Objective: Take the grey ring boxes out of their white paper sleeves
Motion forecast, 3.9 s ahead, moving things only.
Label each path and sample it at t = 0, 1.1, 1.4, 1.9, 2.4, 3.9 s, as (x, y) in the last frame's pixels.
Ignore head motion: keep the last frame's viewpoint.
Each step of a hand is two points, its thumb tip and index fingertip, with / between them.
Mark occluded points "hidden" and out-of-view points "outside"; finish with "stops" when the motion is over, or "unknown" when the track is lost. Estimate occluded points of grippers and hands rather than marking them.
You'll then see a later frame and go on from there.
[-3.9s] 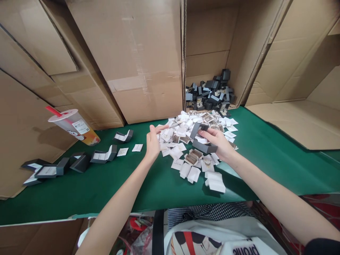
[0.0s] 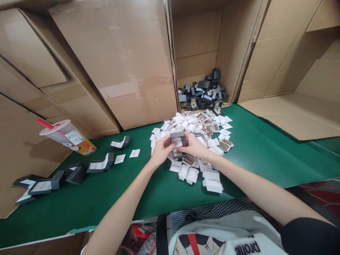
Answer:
grey hinged ring box: (178, 144) (177, 142) (174, 142) (177, 140) (177, 142) (162, 138)
left hand: (177, 143)/(179, 138) (177, 151)/(179, 138) (175, 147)/(175, 136) (176, 147)/(177, 136) (174, 143)/(176, 138) (160, 135)/(161, 132)
right hand: (179, 149)/(178, 140) (179, 149)/(180, 140) (179, 145)/(180, 133) (179, 143)/(175, 145) (177, 146)/(174, 143) (199, 130)/(198, 131)

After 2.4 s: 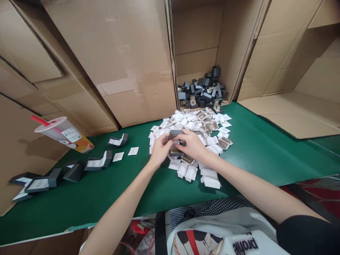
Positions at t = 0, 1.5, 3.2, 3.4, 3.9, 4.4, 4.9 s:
grey hinged ring box: (176, 140) (160, 136) (168, 147) (167, 147) (179, 127) (186, 133) (182, 133)
flat white square card: hidden hidden (206, 130) (204, 129) (200, 118) (202, 125) (207, 120)
left hand: (173, 141)/(175, 136) (159, 133)/(160, 130) (164, 148)/(170, 140) (162, 145)/(167, 139) (175, 125)/(176, 123) (181, 132)/(180, 128) (180, 130)/(179, 127)
right hand: (176, 144)/(172, 141) (198, 128)/(197, 129) (214, 132)/(213, 134) (209, 129)/(208, 130) (206, 118)/(204, 113) (206, 126)/(205, 125) (210, 122)/(208, 120)

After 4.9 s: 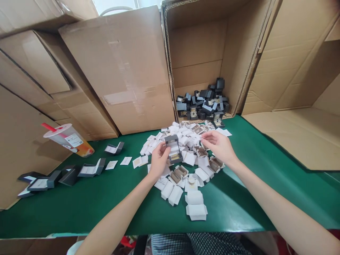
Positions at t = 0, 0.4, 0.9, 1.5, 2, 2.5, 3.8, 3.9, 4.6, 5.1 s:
grey hinged ring box: (173, 149) (170, 147) (173, 150) (173, 150) (174, 149) (181, 151) (188, 163) (190, 161) (178, 163) (171, 155)
flat white square card: (198, 140) (215, 133) hidden hidden hidden (229, 143) stops
white lid liner pad: hidden hidden hidden (225, 140) (208, 134) (195, 143) (189, 154) (190, 153) (180, 155) (172, 148)
left hand: (170, 147)/(171, 143) (168, 145)/(167, 142) (170, 147)/(170, 143) (171, 147)/(171, 144) (172, 148)/(171, 144) (177, 151)/(178, 145) (183, 158)/(188, 153) (183, 158)/(188, 153) (178, 153)/(180, 153) (170, 146)/(170, 148)
right hand: (202, 141)/(202, 139) (219, 135)/(216, 136) (221, 150)/(220, 145) (230, 138)/(226, 137) (209, 137)/(210, 130) (198, 143)/(201, 141) (192, 154)/(185, 152) (192, 153)/(187, 146) (193, 151)/(191, 147) (210, 144)/(215, 140)

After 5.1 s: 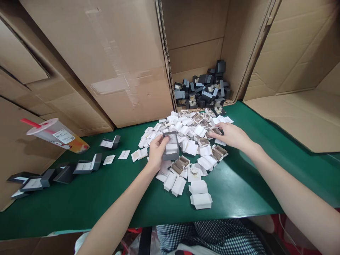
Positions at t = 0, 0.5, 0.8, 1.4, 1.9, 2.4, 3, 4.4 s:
grey hinged ring box: (171, 146) (172, 146) (172, 146) (172, 147) (172, 146) (179, 148) (179, 149) (186, 141)
white folded ring insert: (216, 131) (215, 128) (214, 132) (213, 134) (215, 131) (185, 149) (182, 152) (186, 149)
left hand: (169, 137)/(169, 139) (171, 137)/(171, 140) (170, 138)/(171, 140) (171, 137)/(171, 139) (171, 138)/(169, 142) (177, 141)/(173, 149) (175, 143)/(178, 142) (181, 146)/(183, 131)
right hand: (211, 133)/(215, 128) (214, 130)/(213, 124) (213, 135)/(212, 130) (212, 139)/(210, 132) (212, 135)/(212, 129) (190, 157)/(186, 147) (186, 159)/(183, 155) (188, 156)/(184, 148)

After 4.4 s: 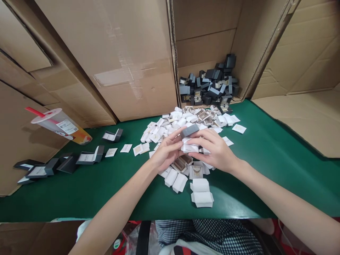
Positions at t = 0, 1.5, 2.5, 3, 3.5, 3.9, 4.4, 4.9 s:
grey hinged ring box: (190, 137) (189, 136) (182, 137) (181, 136) (179, 137) (179, 138) stops
white folded ring insert: (190, 146) (190, 143) (183, 144) stops
left hand: (184, 142)/(187, 127) (182, 140)/(185, 133) (180, 139)/(186, 132) (182, 138)/(182, 130) (183, 138)/(180, 133) (186, 140)/(181, 133) (188, 142)/(182, 134) (188, 142)/(183, 135)
right hand: (191, 153)/(187, 144) (192, 150)/(188, 139) (192, 150)/(184, 142) (191, 148)/(188, 144) (191, 151)/(185, 146) (191, 150)/(185, 146) (193, 148)/(185, 148) (192, 145)/(186, 144)

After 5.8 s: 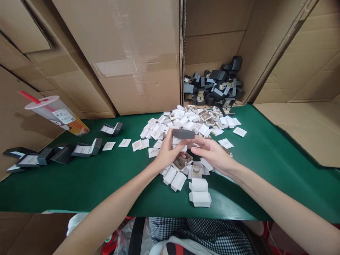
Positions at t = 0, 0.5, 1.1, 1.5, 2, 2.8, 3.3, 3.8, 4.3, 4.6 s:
right hand: (191, 149)/(183, 141) (192, 142)/(185, 138) (192, 146)/(184, 140) (194, 144)/(184, 139) (194, 146)/(185, 136) (193, 143)/(184, 139) (190, 143)/(188, 145) (190, 143)/(188, 145) (193, 140)/(191, 139) (192, 140)/(189, 139)

